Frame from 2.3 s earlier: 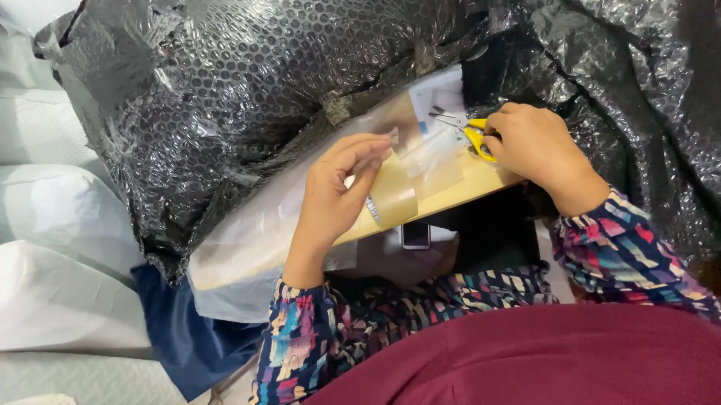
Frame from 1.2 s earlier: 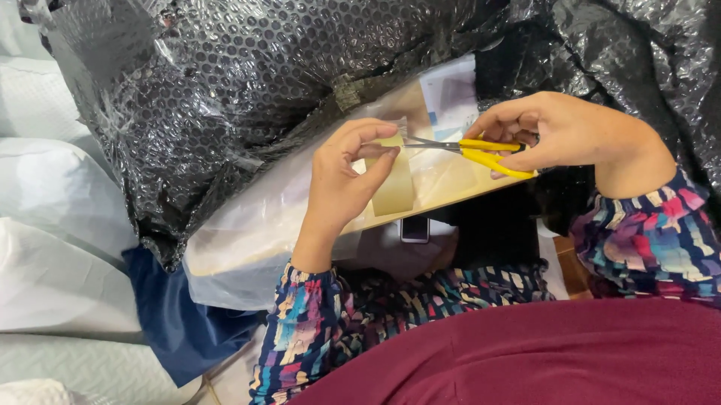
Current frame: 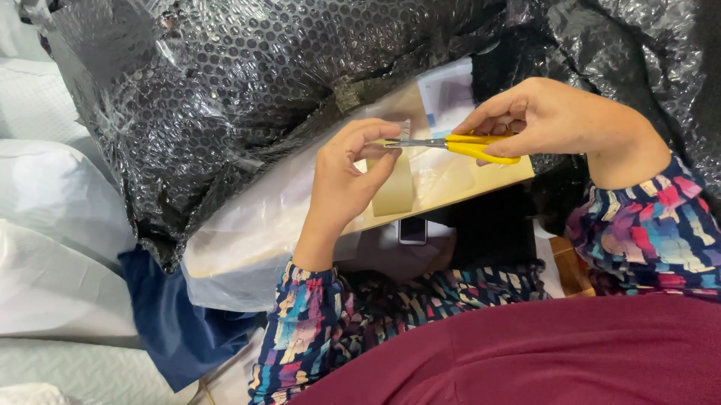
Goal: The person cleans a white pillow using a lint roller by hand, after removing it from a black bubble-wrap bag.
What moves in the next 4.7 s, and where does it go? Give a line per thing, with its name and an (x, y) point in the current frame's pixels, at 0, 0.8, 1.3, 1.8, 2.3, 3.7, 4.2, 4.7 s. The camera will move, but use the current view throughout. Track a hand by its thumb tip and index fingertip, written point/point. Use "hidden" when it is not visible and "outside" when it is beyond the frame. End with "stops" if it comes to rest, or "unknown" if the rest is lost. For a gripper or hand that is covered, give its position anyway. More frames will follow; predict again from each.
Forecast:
yellow-handled scissors: (455, 144) (455, 142) (449, 148) (443, 145) (442, 143) (476, 114) (487, 110) (487, 110)
roll of clear packing tape: (390, 182) (390, 182) (392, 185) (395, 185) (393, 184) (448, 121) (451, 121) (486, 101)
small strip of clear tape: hidden hidden hidden hidden hidden (453, 19) (453, 16) (439, 44)
left hand: (394, 151)/(400, 132) (396, 152)/(403, 133) (388, 158)/(403, 132) (401, 153)/(412, 135) (402, 152)/(411, 132) (465, 78)/(458, 24) (459, 76)/(457, 20) (449, 106)/(440, 55)
right hand: (485, 151)/(454, 137) (485, 150)/(452, 137) (484, 154)/(448, 140) (475, 152)/(441, 139) (472, 146)/(440, 137) (492, 119)/(493, 119) (467, 144)/(467, 128) (483, 132)/(477, 112)

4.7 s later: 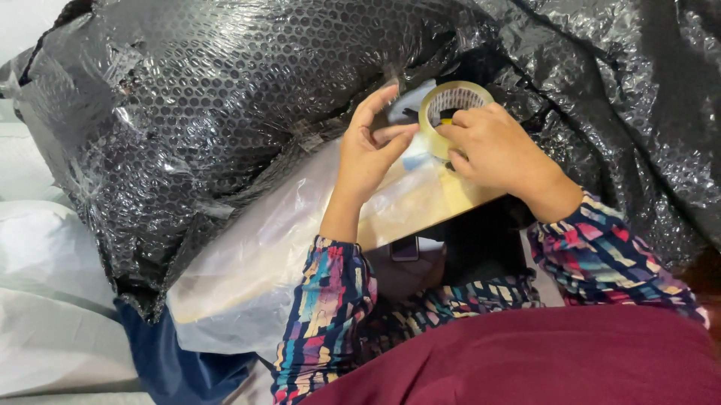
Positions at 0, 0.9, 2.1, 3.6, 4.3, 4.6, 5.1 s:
black bubble-wrap package: (234, 107) (234, 107) (234, 107) (234, 128) (237, 121) (243, 117) (238, 120)
small strip of clear tape: (392, 77) (302, 183) (106, 293) (175, 346) (167, 308) (162, 293) (151, 291)
left hand: (410, 134)/(394, 87) (309, 223)/(298, 186) (135, 299)/(101, 298) (161, 307)/(144, 299) (135, 283)/(144, 285) (138, 278)/(149, 277) (163, 298)/(121, 308)
right hand: (450, 153)/(442, 134) (307, 176)/(298, 167) (89, 288)/(103, 276) (165, 339)/(162, 300) (155, 306)/(182, 269) (159, 284)/(162, 262) (148, 282)/(160, 262)

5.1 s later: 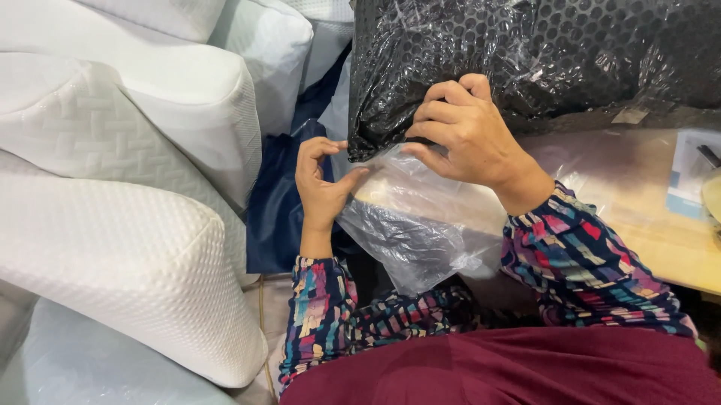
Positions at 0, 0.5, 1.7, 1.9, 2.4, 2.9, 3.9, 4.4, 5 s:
black bubble-wrap package: (546, 45) (542, 47) (546, 49) (543, 48) (550, 46) (553, 45) (535, 47) (534, 48) (522, 53)
small strip of clear tape: (388, 155) (391, 161) (394, 136) (394, 136) (405, 125) (413, 124) (383, 141) (354, 116) (361, 124)
left hand: (367, 166)/(337, 151) (352, 160)/(348, 141) (386, 182)/(354, 154) (354, 165)/(365, 156) (357, 150)/(364, 142) (362, 140)/(347, 124) (359, 130)/(353, 130) stops
right hand: (396, 146)/(411, 134) (400, 157)/(409, 135) (411, 128)/(412, 134) (413, 128)/(413, 134) (426, 119)/(418, 129) (439, 123)/(423, 122) (403, 131)/(402, 126) (372, 104)/(375, 116) (380, 133)/(373, 128)

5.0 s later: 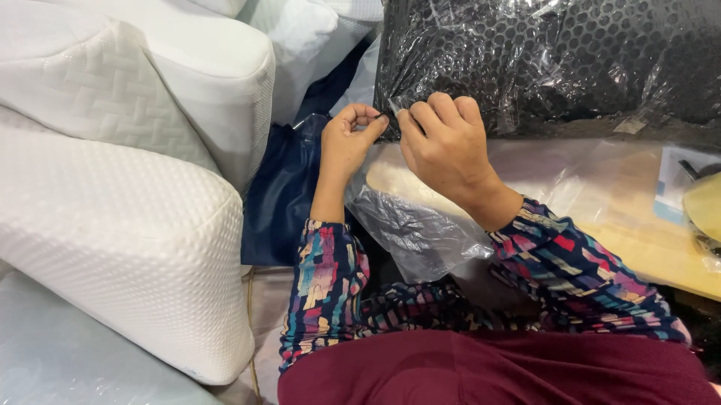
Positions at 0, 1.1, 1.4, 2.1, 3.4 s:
right hand: (412, 121)/(406, 115) (391, 141)/(396, 117) (391, 156)/(397, 130) (400, 162)/(399, 137) (407, 121)/(400, 111)

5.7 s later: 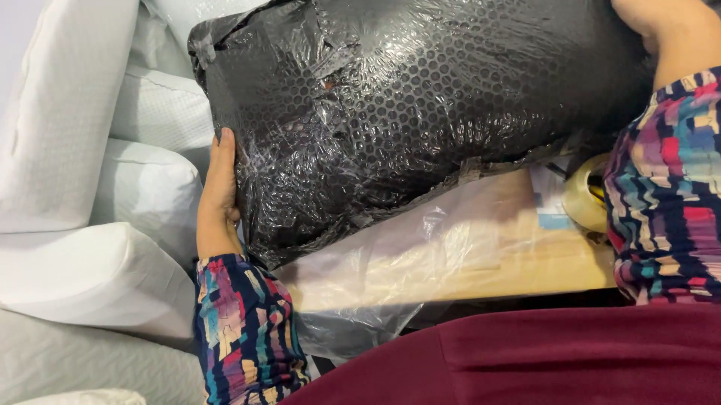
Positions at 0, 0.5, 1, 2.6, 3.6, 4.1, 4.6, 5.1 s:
black bubble-wrap package: (417, 96) (405, 112) hidden (441, 145) (382, 114) (308, 108) (356, 99) (395, 96)
left hand: (227, 125)/(219, 134) (227, 158)/(218, 147) (197, 235)/(192, 240) (338, 5)/(304, 53) (197, 166)/(187, 159) (377, 189)/(358, 188) (377, 234)/(363, 209) (172, 194)/(146, 189)

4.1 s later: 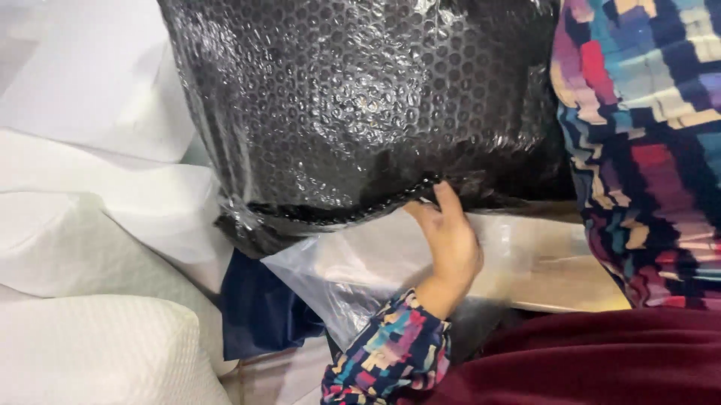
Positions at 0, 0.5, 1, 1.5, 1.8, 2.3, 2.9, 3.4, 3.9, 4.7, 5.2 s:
black bubble-wrap package: (394, 101) (431, 104) (468, 105) (481, 138) (488, 134) (480, 137) (481, 135) (472, 138) (483, 139) (511, 138) (509, 141)
left hand: (439, 179)/(418, 178) (433, 215)/(428, 191) (263, 150)/(238, 144) (317, 241)/(290, 229) (314, 230)/(291, 223) (288, 197)/(281, 193) (287, 203)/(291, 188) (289, 206)/(288, 188) (290, 204)/(283, 186) (402, 172)/(385, 157) (391, 176)/(375, 162)

